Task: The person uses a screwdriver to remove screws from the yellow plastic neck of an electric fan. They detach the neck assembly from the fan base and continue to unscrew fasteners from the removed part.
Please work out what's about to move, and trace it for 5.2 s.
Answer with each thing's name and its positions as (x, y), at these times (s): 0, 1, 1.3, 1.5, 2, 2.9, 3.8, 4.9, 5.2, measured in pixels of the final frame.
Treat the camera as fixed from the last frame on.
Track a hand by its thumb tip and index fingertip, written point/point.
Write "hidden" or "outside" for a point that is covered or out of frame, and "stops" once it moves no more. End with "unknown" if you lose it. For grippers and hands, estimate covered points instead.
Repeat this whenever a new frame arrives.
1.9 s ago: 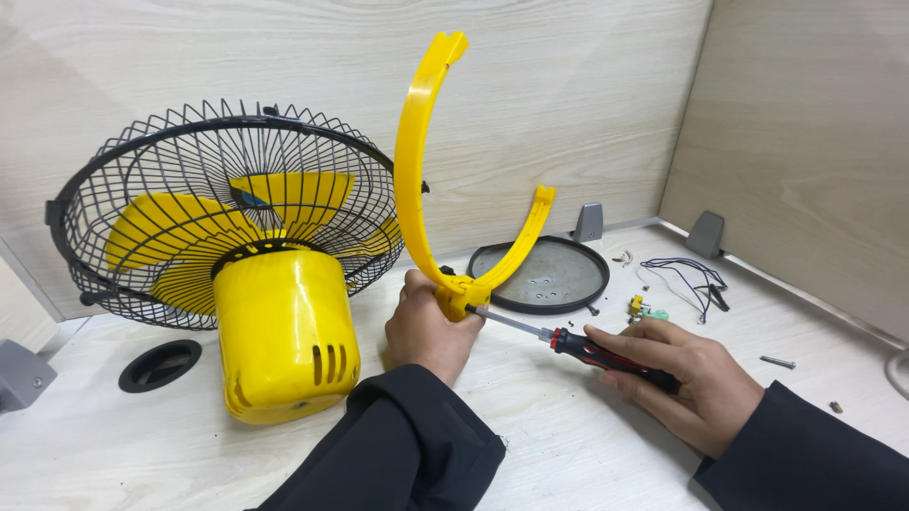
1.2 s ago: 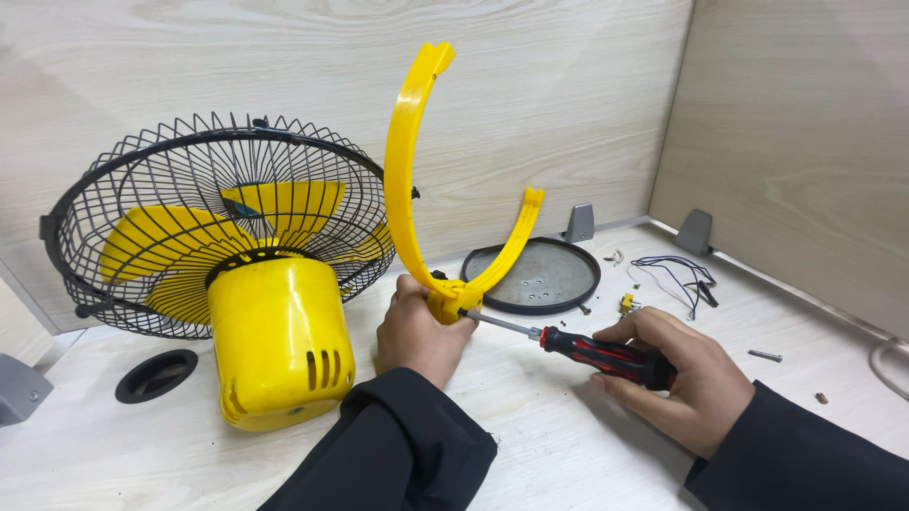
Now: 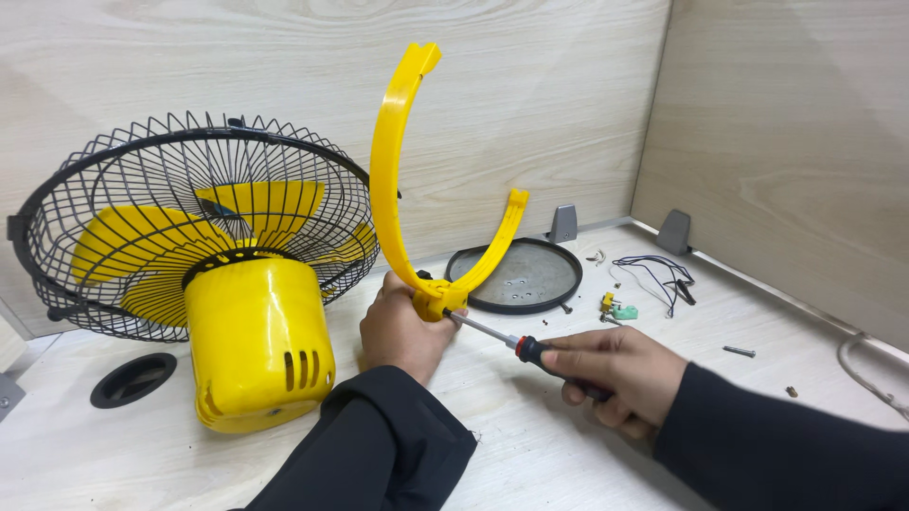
yellow U-shaped fan neck bracket: (438, 294) (436, 294) (429, 293) (428, 290) (421, 272) (433, 264) (529, 312) (531, 329) (520, 338)
red and black screwdriver: (531, 351) (521, 354) (509, 354) (524, 348) (534, 339) (543, 339) (562, 293) (579, 289) (578, 285)
left hand: (466, 313)/(418, 291) (461, 313)/(416, 291) (457, 311)/(410, 293) (452, 305)/(410, 290) (445, 290)/(404, 259) (428, 292)/(413, 254) (509, 332)/(534, 296) (510, 362)/(525, 317) (529, 389)/(503, 321)
right hand: (553, 358)/(537, 356) (541, 355)/(520, 349) (539, 397)/(536, 363) (556, 383)/(546, 343) (547, 373)/(548, 335) (572, 374)/(561, 345) (553, 300)/(547, 317) (554, 313)/(552, 312) (553, 320)/(546, 305)

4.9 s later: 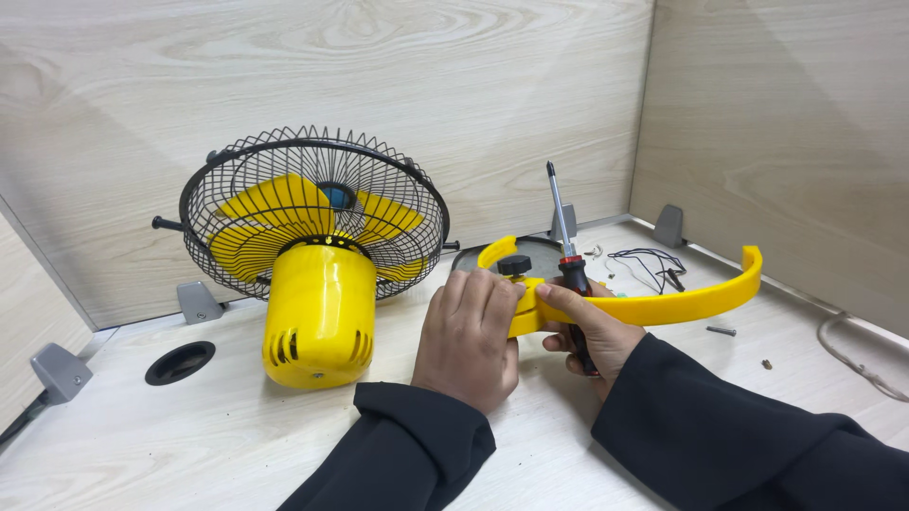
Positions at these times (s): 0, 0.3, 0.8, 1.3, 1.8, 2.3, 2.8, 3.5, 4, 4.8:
yellow U-shaped fan neck bracket: (527, 304) (516, 311) (505, 317) (500, 325) (501, 321) (500, 323) (496, 336) (508, 322) (505, 321) (477, 306)
red and black screwdriver: (572, 270) (572, 266) (559, 275) (550, 280) (550, 276) (549, 277) (545, 282) (560, 262) (553, 265) (531, 287)
yellow fan head with black cage: (321, 250) (321, 250) (321, 250) (332, 246) (283, 250) (240, 260) (233, 270) stops
left hand: (506, 331)/(517, 289) (519, 349)/(496, 291) (411, 256)/(350, 196) (337, 245)/(192, 134) (262, 255)/(140, 196) (223, 245)/(54, 200) (469, 277)/(502, 301) (478, 300)/(471, 299) (466, 298)/(479, 298) (442, 286)/(468, 284)
right hand: (548, 290)/(550, 293) (548, 297)/(545, 286) (535, 311)/(533, 289) (530, 316)/(528, 301) (531, 312)/(529, 297) (532, 313)/(526, 296) (532, 331)/(523, 291) (545, 294)/(542, 283) (542, 298)/(535, 287) (524, 318)/(513, 302)

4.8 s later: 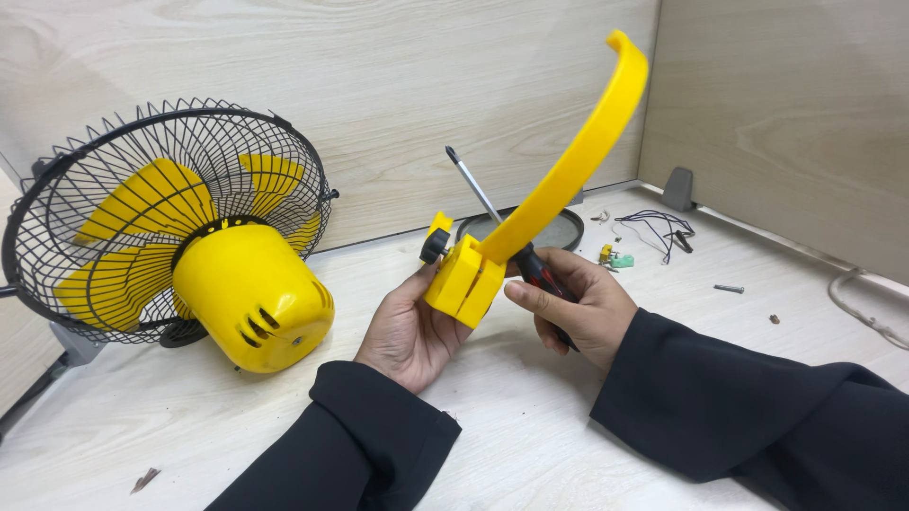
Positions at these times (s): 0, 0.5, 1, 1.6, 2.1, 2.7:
yellow U-shaped fan neck bracket: (467, 277) (479, 273) (488, 278) (490, 278) (509, 265) (514, 261)
red and black screwdriver: (523, 255) (537, 251) (539, 252) (532, 243) (542, 229) (542, 228)
left hand: (431, 256)/(458, 254) (437, 255)/(440, 235) (451, 258)/(454, 238) (453, 270)/(452, 246) (468, 252)/(496, 250) (459, 283)/(442, 280)
right hand: (513, 286)/(505, 272) (526, 264)/(519, 274) (528, 267)/(518, 272) (511, 292)/(519, 283) (516, 291)/(528, 252) (515, 293)/(531, 249)

